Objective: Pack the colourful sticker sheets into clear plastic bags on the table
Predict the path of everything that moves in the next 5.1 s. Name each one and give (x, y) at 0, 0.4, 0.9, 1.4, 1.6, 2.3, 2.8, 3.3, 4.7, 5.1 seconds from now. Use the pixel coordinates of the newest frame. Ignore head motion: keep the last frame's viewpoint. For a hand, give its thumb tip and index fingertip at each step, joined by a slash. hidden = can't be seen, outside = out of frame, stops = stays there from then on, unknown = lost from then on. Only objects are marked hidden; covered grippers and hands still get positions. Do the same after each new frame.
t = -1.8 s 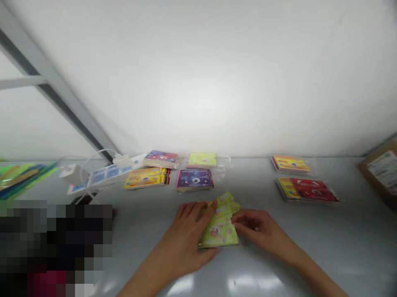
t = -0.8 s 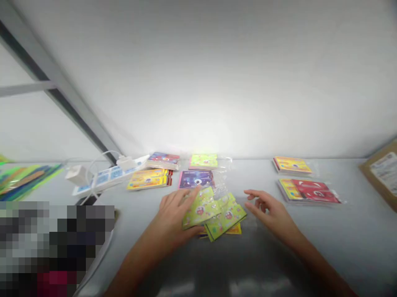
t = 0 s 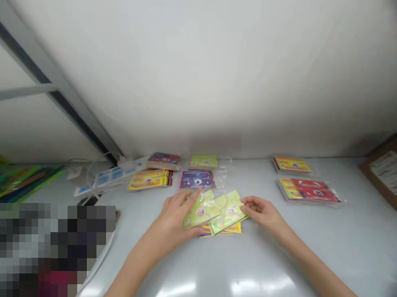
clear plastic bag: (206, 208) (202, 204) (204, 204) (209, 211) (207, 212) (212, 216) (213, 220) (214, 222) (221, 227) (223, 227)
green sticker sheet: (202, 210) (199, 205) (200, 205) (205, 213) (205, 214) (210, 217) (211, 221) (211, 223) hidden hidden
green sticker sheet: (228, 211) (235, 201) (250, 181) (238, 197) (238, 204) (242, 206) (243, 204) (245, 210) (222, 226) (222, 227)
left hand: (202, 229)/(203, 191) (198, 221)/(197, 186) (198, 221)/(199, 186) (206, 231)/(209, 193) (204, 230)/(209, 194) (208, 233)/(214, 197) (211, 242)/(221, 203) (213, 245)/(216, 198) (220, 251)/(226, 204) (220, 253)/(224, 201)
right hand: (240, 206)/(239, 206) (248, 199)/(252, 206) (266, 187)/(264, 184) (252, 195)/(252, 196) (250, 200)/(252, 202) (253, 200)/(254, 201) (255, 197)/(253, 198) (255, 199)/(255, 201) (232, 230)/(229, 226) (241, 225)/(244, 242)

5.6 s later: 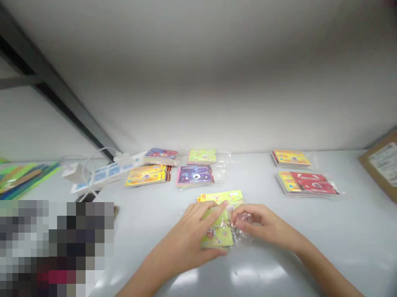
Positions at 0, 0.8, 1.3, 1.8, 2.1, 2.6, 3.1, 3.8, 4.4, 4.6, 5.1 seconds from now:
clear plastic bag: (221, 229) (225, 225) (219, 202) (215, 197) (210, 191) (204, 189) (212, 199) (213, 203) (215, 210) (217, 210) (221, 211)
green sticker sheet: (216, 229) (221, 225) (210, 204) (208, 199) (203, 194) (198, 192) (207, 200) (209, 204) (204, 213) (204, 215) hidden
green sticker sheet: (226, 200) (226, 200) (226, 200) (232, 209) (233, 202) (254, 183) (254, 184) (248, 195) (238, 201) (236, 202) (223, 210)
left hand: (221, 255)/(228, 204) (215, 250)/(218, 193) (206, 225)/(205, 182) (206, 219)/(200, 178) (202, 213)/(195, 175) (198, 209)/(188, 172) (200, 213)/(205, 181) (205, 220)/(209, 184) (207, 222)/(212, 188) (208, 225)/(212, 188) (210, 229)/(215, 191)
right hand: (236, 224)/(229, 226) (236, 218)/(236, 213) (262, 187)/(253, 183) (235, 205)/(235, 191) (242, 199)/(244, 185) (269, 180)/(269, 184) (266, 186)/(267, 185) (260, 188)/(255, 189) (253, 192)/(248, 207) (253, 193)/(248, 186) (241, 208)/(233, 209)

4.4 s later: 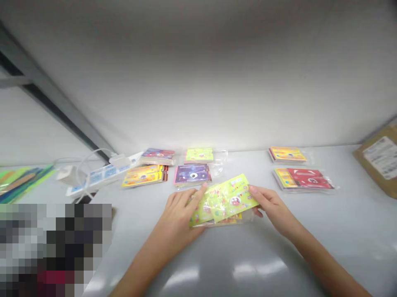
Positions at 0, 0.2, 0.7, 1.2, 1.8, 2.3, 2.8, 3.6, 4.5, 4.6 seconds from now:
clear plastic bag: (212, 208) (213, 208) (218, 209) (219, 208) (211, 200) (210, 200) (213, 203) (209, 203) (219, 209) (220, 209)
green sticker sheet: (233, 198) (231, 199) (218, 208) (212, 210) (206, 203) (205, 202) (208, 205) (206, 204) hidden hidden
yellow sticker sheet: (231, 219) (231, 219) hidden hidden (229, 206) (232, 200) (258, 172) (244, 195) (220, 208) (216, 210)
right hand: (249, 189)/(244, 204) (249, 189)/(245, 183) (238, 205)/(229, 206) (241, 203)/(230, 201) (234, 207)/(231, 197) (241, 196)/(239, 198) (275, 175)/(275, 178) (253, 188)/(254, 189) (237, 200)/(238, 199) (236, 202)/(230, 199)

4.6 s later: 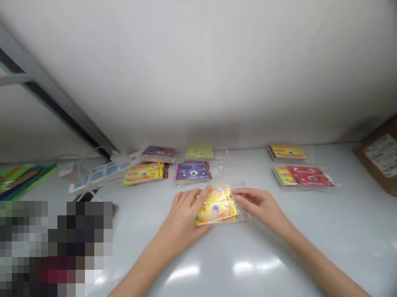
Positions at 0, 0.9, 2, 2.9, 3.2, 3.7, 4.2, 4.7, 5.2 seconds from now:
clear plastic bag: (220, 205) (219, 205) (212, 196) (211, 196) (211, 195) (205, 195) (209, 198) (215, 207) (214, 204)
yellow sticker sheet: (216, 206) (212, 206) (206, 199) (205, 199) (205, 198) (202, 196) (204, 200) (210, 209) (209, 205)
yellow sticker sheet: (222, 215) (222, 215) (222, 215) (221, 209) (218, 207) (224, 183) (246, 160) (233, 178) (247, 177)
left hand: (209, 221)/(213, 188) (212, 222)/(213, 188) (210, 214)/(206, 182) (207, 214)/(203, 181) (207, 213)/(203, 181) (205, 211)/(200, 179) (205, 217)/(202, 181) (212, 226)/(213, 190) (208, 221)/(209, 186)
right hand: (235, 199)/(230, 196) (243, 191)/(235, 188) (231, 204)/(227, 195) (230, 204)/(228, 196) (229, 201)/(232, 197) (244, 183)/(242, 184) (275, 169)/(276, 175) (260, 176)/(260, 183) (270, 171)/(272, 174)

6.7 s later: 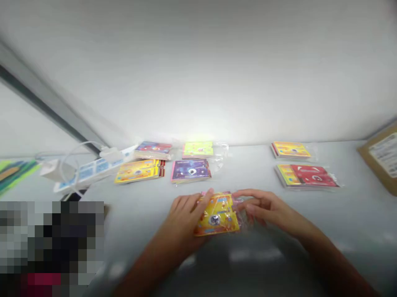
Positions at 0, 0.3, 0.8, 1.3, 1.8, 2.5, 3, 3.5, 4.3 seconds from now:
clear plastic bag: (220, 214) (220, 213) (216, 206) (216, 208) (215, 210) stops
yellow sticker sheet: (216, 214) (214, 214) (209, 210) (210, 211) stops
pink sticker sheet: (231, 213) (231, 213) (231, 213) (231, 216) (231, 217) (233, 207) (235, 205) (234, 205) (249, 194)
left hand: (211, 231)/(215, 193) (211, 229)/(216, 193) (210, 225)/(209, 188) (209, 229)/(210, 190) (209, 231)/(211, 191) stops
right hand: (244, 208)/(232, 198) (244, 220)/(227, 206) (249, 189)/(248, 190) (244, 204)/(241, 207) (244, 203)/(244, 210) (246, 190)/(248, 199) (250, 187)/(250, 193) (248, 188)/(249, 195) (275, 172)/(274, 174)

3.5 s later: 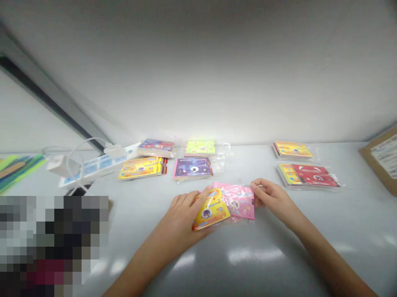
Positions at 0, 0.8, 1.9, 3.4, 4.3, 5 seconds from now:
pink sticker sheet: (236, 202) (250, 192) (249, 194) (227, 209) (222, 210) (218, 211)
left hand: (209, 228)/(214, 190) (210, 228)/(212, 190) (210, 226)/(212, 188) (216, 234)/(216, 190) stops
right hand: (250, 185)/(250, 192) (276, 170)/(275, 172) (254, 189)/(260, 192) (250, 196)/(239, 183) (245, 196)/(235, 188) (245, 191)/(238, 192)

